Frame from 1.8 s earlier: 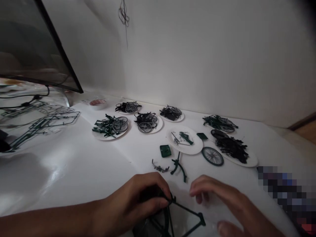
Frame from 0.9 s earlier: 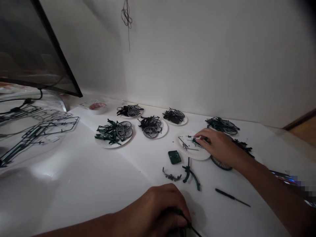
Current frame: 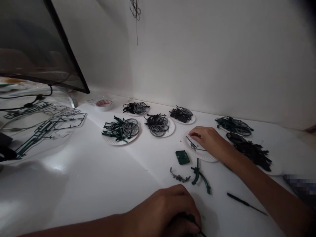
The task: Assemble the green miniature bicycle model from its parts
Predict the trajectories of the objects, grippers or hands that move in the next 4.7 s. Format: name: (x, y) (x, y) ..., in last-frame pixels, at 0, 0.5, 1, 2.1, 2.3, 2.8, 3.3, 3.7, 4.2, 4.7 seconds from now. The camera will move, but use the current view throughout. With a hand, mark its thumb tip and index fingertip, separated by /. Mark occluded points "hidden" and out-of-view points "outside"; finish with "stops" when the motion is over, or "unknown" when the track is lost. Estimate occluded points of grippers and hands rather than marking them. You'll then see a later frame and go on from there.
green miniature bicycle frame with rear wheel: (190, 227) (192, 236) outside (191, 233) outside outside outside stops
left hand: (198, 228)/(205, 236) (200, 233)/outside (194, 228)/(205, 232) (187, 204)/(191, 207) (188, 205)/(192, 208) (194, 213)/(195, 205) (189, 210)/(200, 203) (188, 209)/(195, 202) stops
right hand: (187, 136)/(187, 133) (216, 151)/(217, 151) (219, 175)/(214, 178) (219, 179)/(218, 183) (220, 182)/(221, 185) (209, 223)/(207, 233) (209, 230)/(195, 225) (212, 227)/(194, 215) (203, 224)/(195, 212) (200, 223)/(194, 211)

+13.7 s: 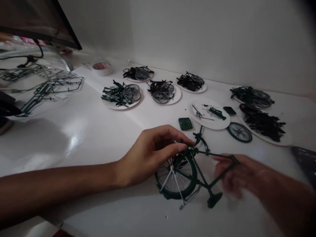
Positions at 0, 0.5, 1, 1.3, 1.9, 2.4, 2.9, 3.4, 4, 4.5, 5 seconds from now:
green miniature bicycle frame with rear wheel: (192, 175) (220, 173) (272, 166) (315, 160) (265, 172) (253, 176) (244, 190) (240, 210) (244, 204) (251, 201) (254, 201)
green front fork with mudguard: (200, 138) (200, 138) (200, 138) (200, 138) (203, 134) (218, 146) (217, 147) (225, 167) (226, 159) (229, 154) (231, 155)
left hand: (188, 149)/(191, 147) (200, 192)/(212, 160) (172, 130)/(178, 126) (175, 133)/(181, 130) (208, 143)/(204, 140) (215, 156)/(226, 154) (217, 152)/(221, 148) (231, 178)/(237, 173) (224, 172)/(225, 152) (234, 223)/(241, 168) (233, 214)/(246, 168)

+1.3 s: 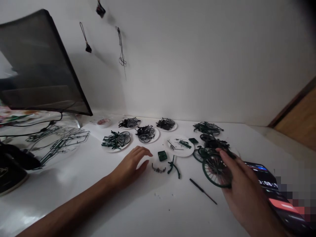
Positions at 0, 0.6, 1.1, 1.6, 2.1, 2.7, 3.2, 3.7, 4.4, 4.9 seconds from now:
green miniature bicycle frame with rear wheel: (214, 163) (202, 177) (195, 182) (189, 191) (183, 203) (189, 201) (189, 196) (189, 195) (189, 207) (186, 206)
green front fork with mudguard: (173, 166) (170, 160) (170, 164) (172, 165) (176, 178) (182, 174) (186, 171) (186, 171) (178, 182) (175, 180)
left hand: (148, 161)/(153, 158) (168, 164)/(167, 163) (164, 169)/(165, 166) (166, 167)/(166, 164) (172, 180)/(173, 176) (173, 180)/(173, 167) (181, 214)/(181, 174) (179, 206)/(183, 174) (175, 183)/(174, 178) (173, 181)/(172, 178)
right hand: (213, 162)/(214, 151) (200, 157)/(199, 164) (195, 163)/(194, 171) (186, 169)/(187, 180) (179, 172)/(180, 188) (187, 167)/(186, 175) (191, 166)/(189, 174) (190, 165)/(192, 177) (183, 171)/(182, 182) (183, 170)/(182, 177)

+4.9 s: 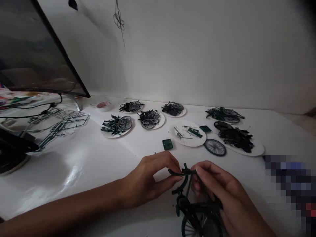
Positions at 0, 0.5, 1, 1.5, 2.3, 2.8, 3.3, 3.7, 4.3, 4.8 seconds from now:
green miniature bicycle frame with rear wheel: (197, 211) (194, 212) (216, 206) (212, 213) (206, 225) (206, 235) (208, 234) (212, 229) (209, 226) (200, 205)
green front fork with mudguard: (183, 175) (180, 178) (200, 189) (192, 200) (178, 220) (175, 233) (174, 216) (179, 211) (185, 201) (179, 173)
small silver headlight piece: hidden hidden hidden hidden (185, 190) (187, 204) (186, 188) (191, 183) (197, 174) (206, 165)
left hand: (181, 180)/(180, 177) (183, 173)/(179, 168) (179, 137)/(182, 140) (187, 150)/(192, 148) (191, 202)/(197, 192) (191, 214)/(201, 210) (187, 193)/(194, 188) (188, 193)/(206, 178) (197, 213)/(191, 160) (184, 182)/(179, 171)
right hand: (195, 167)/(192, 173) (190, 171)/(187, 175) (211, 172)/(207, 175) unknown

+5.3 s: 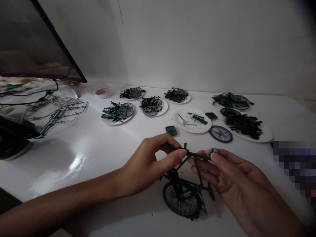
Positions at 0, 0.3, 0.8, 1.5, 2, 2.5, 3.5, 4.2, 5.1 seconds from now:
green miniature bicycle frame with rear wheel: (189, 188) (187, 188) (187, 189) (194, 197) (193, 204) (198, 193) (207, 182) (202, 188) (195, 169)
green front fork with mudguard: (183, 151) (182, 153) (183, 154) (187, 161) (177, 175) (175, 176) (184, 179) (185, 180) (179, 164)
thin black screwdriver: (221, 171) (221, 171) (221, 171) (221, 171) (221, 171) (221, 171) hidden hidden (195, 152)
small silver headlight piece: (212, 152) (213, 155) (214, 157) (208, 162) (193, 163) (188, 166) (186, 163) (185, 164) (179, 152)
left hand: (188, 152)/(181, 155) (189, 153)/(181, 156) (188, 153)/(179, 156) (193, 163)/(187, 164) (197, 167)/(184, 169) (188, 161)/(187, 163) (186, 156)/(184, 160) (186, 157)/(184, 162) (178, 152)/(180, 149)
right hand: (211, 151)/(202, 153) (211, 156)/(205, 154) (210, 162)/(208, 157) (201, 166)/(202, 163) (191, 168)/(192, 173) (197, 124)/(193, 123) (212, 143)/(213, 144) (194, 168)/(200, 173) (192, 162)/(189, 160)

